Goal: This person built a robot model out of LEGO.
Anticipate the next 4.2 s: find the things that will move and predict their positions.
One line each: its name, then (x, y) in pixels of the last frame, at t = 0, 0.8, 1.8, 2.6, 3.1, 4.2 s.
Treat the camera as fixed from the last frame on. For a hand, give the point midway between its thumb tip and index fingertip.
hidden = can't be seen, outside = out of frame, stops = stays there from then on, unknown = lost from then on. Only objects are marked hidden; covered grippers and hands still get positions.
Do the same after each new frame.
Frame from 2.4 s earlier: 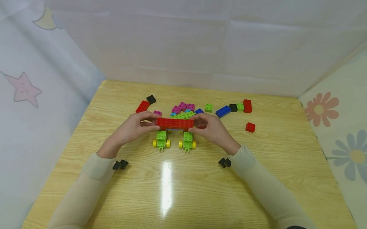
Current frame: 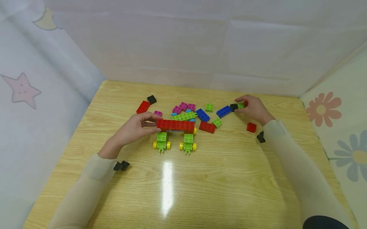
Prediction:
black square brick: (234, 107) (234, 107) (234, 106) (224, 111) (215, 115) (198, 120)
right hand: (230, 106) (231, 108) (231, 110) (220, 113) (211, 117) (195, 123)

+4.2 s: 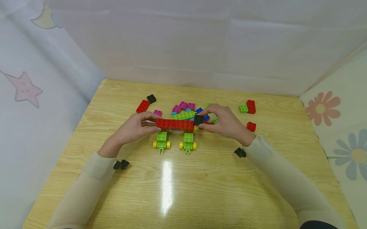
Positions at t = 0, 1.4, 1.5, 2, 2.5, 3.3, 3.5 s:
left hand: (156, 125) (156, 125) (156, 125) (156, 125) (145, 104) (148, 95) (149, 97)
right hand: (195, 122) (191, 125) (191, 125) (191, 125) (194, 125) (217, 106) (218, 105)

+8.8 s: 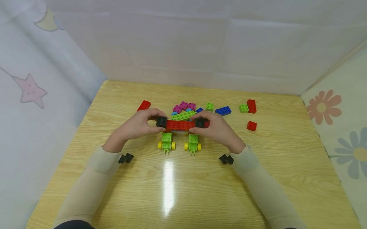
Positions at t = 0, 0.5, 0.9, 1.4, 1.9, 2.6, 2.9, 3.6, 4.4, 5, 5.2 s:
blue rectangular brick: (223, 111) (223, 111) (223, 111) (223, 111) (223, 111) (224, 111) (223, 110) (218, 107) (201, 109) (188, 116) (185, 118)
right hand: (185, 125) (200, 118) (211, 114) (219, 111) (220, 110) (221, 112) (221, 112) (215, 110) (199, 112) (187, 119) (183, 120)

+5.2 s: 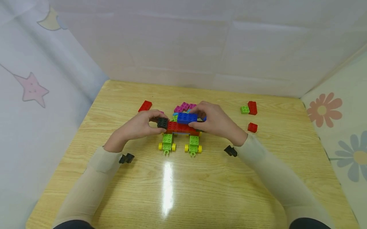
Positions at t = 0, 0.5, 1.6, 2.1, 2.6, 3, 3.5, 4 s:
blue rectangular brick: (187, 118) (183, 122) (209, 111) (222, 111) (223, 113) (222, 113) (219, 109) (219, 109)
right hand: (185, 121) (181, 124) (205, 112) (219, 114) (219, 115) (218, 114) (209, 108) (207, 108)

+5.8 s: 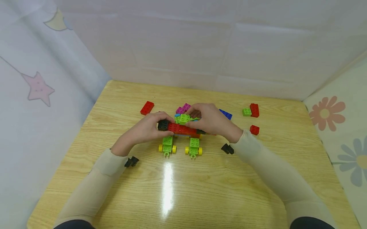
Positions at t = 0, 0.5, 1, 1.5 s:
lime green square brick: (185, 118) (179, 123) (178, 125) (177, 126)
right hand: (181, 121) (175, 125) (174, 128) (173, 128)

